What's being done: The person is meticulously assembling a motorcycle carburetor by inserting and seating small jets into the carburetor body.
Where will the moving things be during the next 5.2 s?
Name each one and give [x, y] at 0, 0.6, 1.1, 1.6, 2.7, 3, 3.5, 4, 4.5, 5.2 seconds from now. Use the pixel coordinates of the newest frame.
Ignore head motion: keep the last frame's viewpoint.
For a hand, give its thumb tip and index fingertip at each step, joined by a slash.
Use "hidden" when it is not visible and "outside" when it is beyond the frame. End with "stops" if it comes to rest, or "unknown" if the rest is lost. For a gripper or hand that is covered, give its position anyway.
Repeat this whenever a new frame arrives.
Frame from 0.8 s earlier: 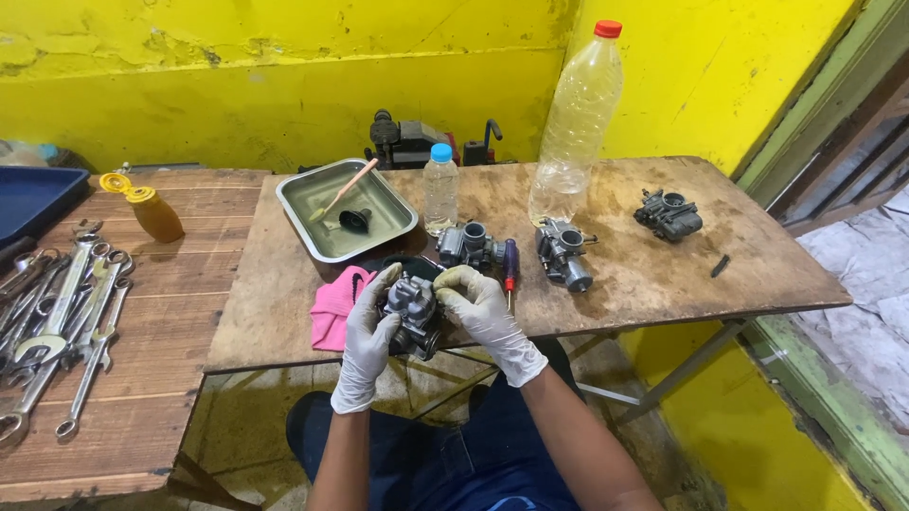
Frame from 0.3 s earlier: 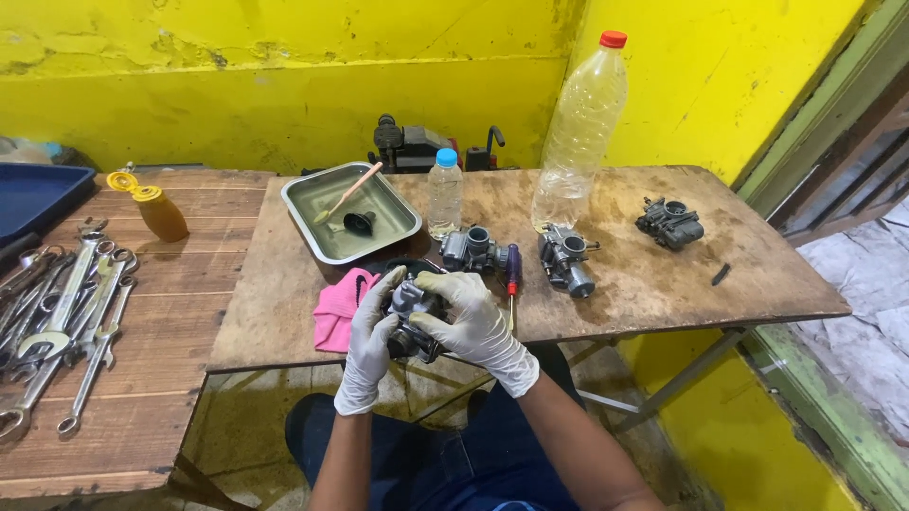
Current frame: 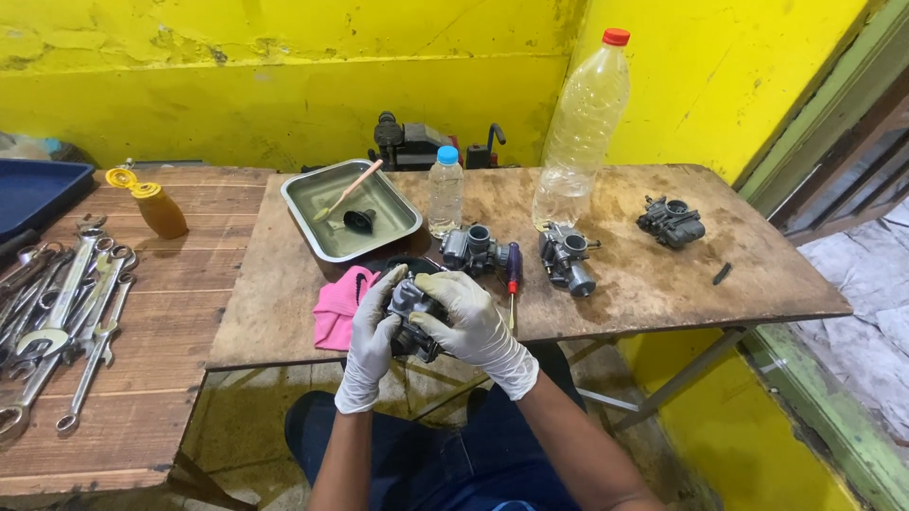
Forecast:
right hand: [408, 314]/[413, 280] [408, 314]/[417, 278] [414, 311]/[422, 279] [413, 313]/[424, 282] [437, 292]/[441, 281] [437, 291]/[441, 281] stops

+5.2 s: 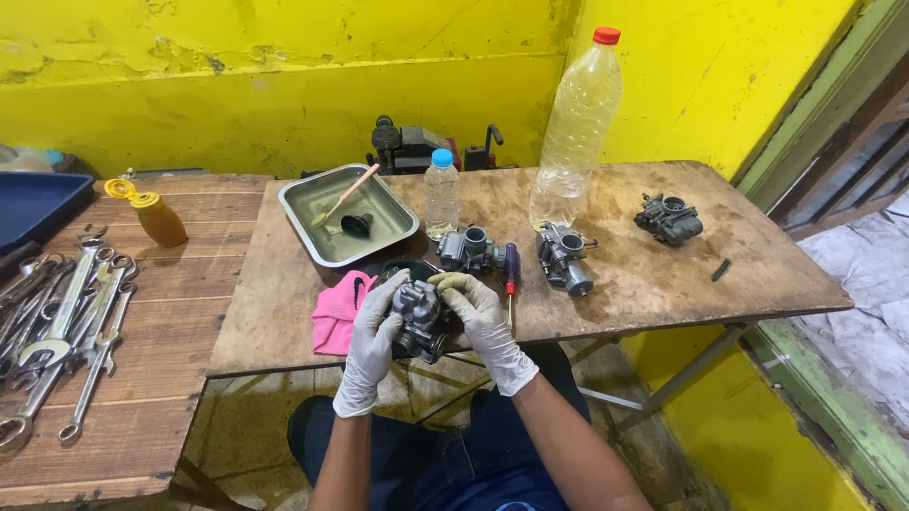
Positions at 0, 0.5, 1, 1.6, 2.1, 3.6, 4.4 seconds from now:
right hand: [438, 289]/[438, 287] [414, 328]/[428, 276] [408, 325]/[422, 278] [446, 295]/[443, 276] [432, 295]/[436, 287] [443, 284]/[441, 282] [429, 301]/[439, 267]

